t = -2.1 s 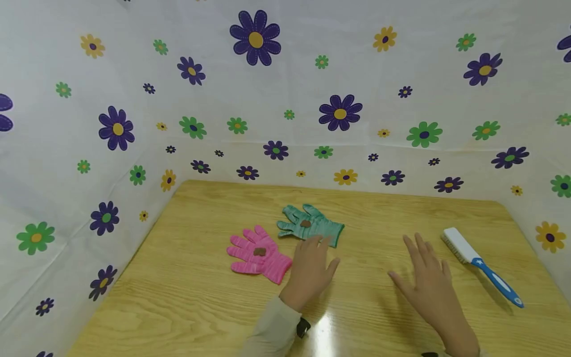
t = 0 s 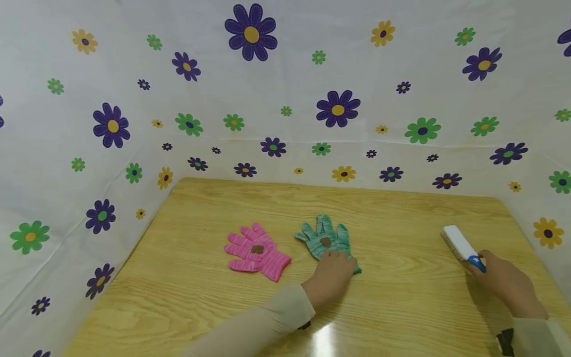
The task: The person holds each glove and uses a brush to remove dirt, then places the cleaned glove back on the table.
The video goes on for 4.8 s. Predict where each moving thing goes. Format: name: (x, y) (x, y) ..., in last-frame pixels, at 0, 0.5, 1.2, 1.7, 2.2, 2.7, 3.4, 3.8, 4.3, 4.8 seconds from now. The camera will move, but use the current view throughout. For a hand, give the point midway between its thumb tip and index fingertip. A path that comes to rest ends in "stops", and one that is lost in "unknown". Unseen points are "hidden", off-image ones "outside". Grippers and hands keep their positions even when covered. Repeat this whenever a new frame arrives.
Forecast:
green knit glove: (327, 243) (327, 242) (345, 269) (345, 269) (352, 279) (350, 281) (349, 286) stops
white and blue scrub brush: (473, 258) (474, 258) (456, 273) (447, 285) (442, 284) (441, 282) (395, 286) (383, 286) (393, 273) (382, 284)
brown piece of dirt: (326, 241) (326, 239) (344, 264) (344, 264) (349, 275) (346, 278) stops
left hand: (336, 265) (329, 266) (326, 294) (328, 295) (334, 295) (324, 296) (324, 298) stops
right hand: (450, 255) (455, 263) (441, 282) (430, 288) (427, 291) (424, 288) (384, 289) (371, 290) (380, 279) (370, 288)

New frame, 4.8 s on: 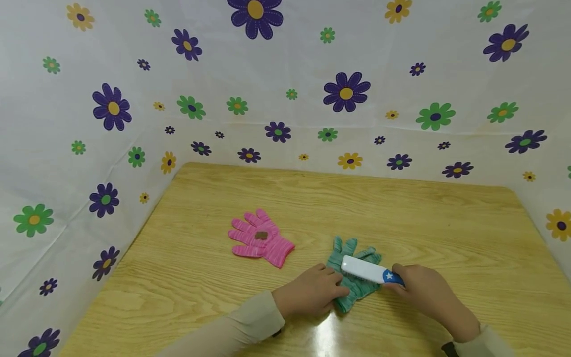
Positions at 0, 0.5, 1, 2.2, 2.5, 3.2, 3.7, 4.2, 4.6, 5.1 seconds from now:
white and blue scrub brush: (386, 275) (390, 270) (395, 266) (386, 272) (386, 271) (381, 275) (383, 274) (387, 267) (382, 272) (380, 272)
right hand: (374, 278) (377, 275) (381, 272) (376, 277) (375, 276) (363, 271) (368, 270) (368, 265) (366, 269) (363, 270)

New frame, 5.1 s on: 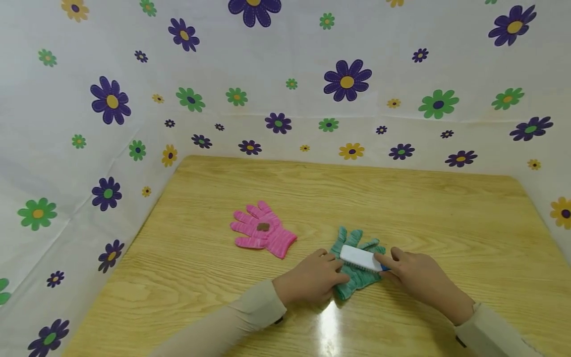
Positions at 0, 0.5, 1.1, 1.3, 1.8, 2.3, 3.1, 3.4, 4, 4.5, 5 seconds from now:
white and blue scrub brush: (381, 263) (389, 250) (390, 249) (385, 258) (389, 256) (389, 255) (388, 255) (378, 263) (393, 246) (397, 245) (392, 256)
right hand: (364, 261) (370, 251) (373, 251) (368, 257) (371, 256) (372, 255) (370, 255) (364, 261) (371, 246) (377, 245) (374, 255)

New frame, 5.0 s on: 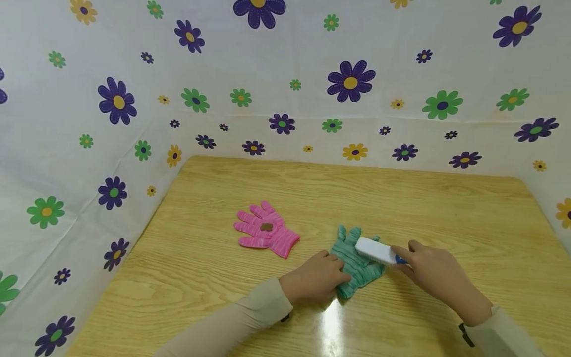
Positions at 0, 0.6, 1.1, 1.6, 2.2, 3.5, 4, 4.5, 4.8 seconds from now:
white and blue scrub brush: (395, 257) (385, 258) (417, 247) (405, 260) (409, 261) (427, 261) (421, 266) (426, 265) (449, 250)
brown piece of dirt: hidden hidden (375, 245) hidden hidden hidden hidden hidden (395, 249)
right hand: (377, 255) (369, 256) (396, 248) (387, 259) (394, 259) (410, 257) (406, 260) (411, 260) (428, 248)

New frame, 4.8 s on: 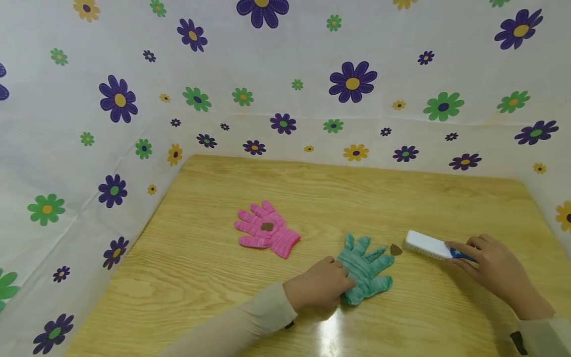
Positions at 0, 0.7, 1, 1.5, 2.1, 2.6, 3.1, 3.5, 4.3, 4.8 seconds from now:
green knit glove: (362, 270) (362, 270) (364, 270) (364, 269) (363, 269) (362, 269) (366, 260) (379, 237) (363, 249) (370, 256)
white and blue scrub brush: (450, 251) (446, 238) (422, 232) (455, 230) (441, 242) (449, 251) (453, 250) (480, 247) stops
brown piece of dirt: (395, 250) (404, 219) (456, 227) stops
left hand: (331, 285) (331, 287) (333, 286) (332, 285) (332, 285) (331, 285) (339, 273) (356, 240) (321, 252) (327, 266)
right hand: (428, 249) (426, 237) (400, 230) (430, 228) (424, 240) (429, 248) (435, 250) (459, 246) stops

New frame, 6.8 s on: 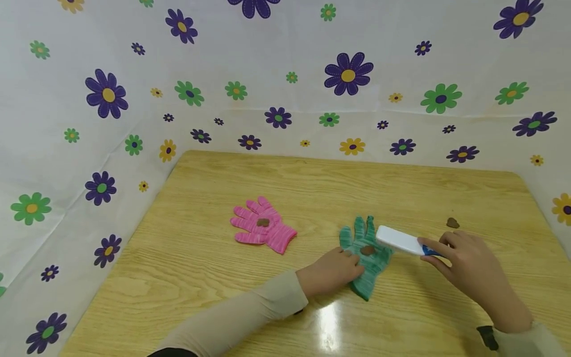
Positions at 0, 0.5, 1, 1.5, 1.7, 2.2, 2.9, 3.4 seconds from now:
white and blue scrub brush: (423, 247) (410, 245) (401, 251) (400, 245) (399, 244) (394, 246) (397, 243) (390, 251)
right hand: (404, 247) (392, 245) (383, 248) (377, 244) (382, 243) (379, 244) (382, 241) (376, 247)

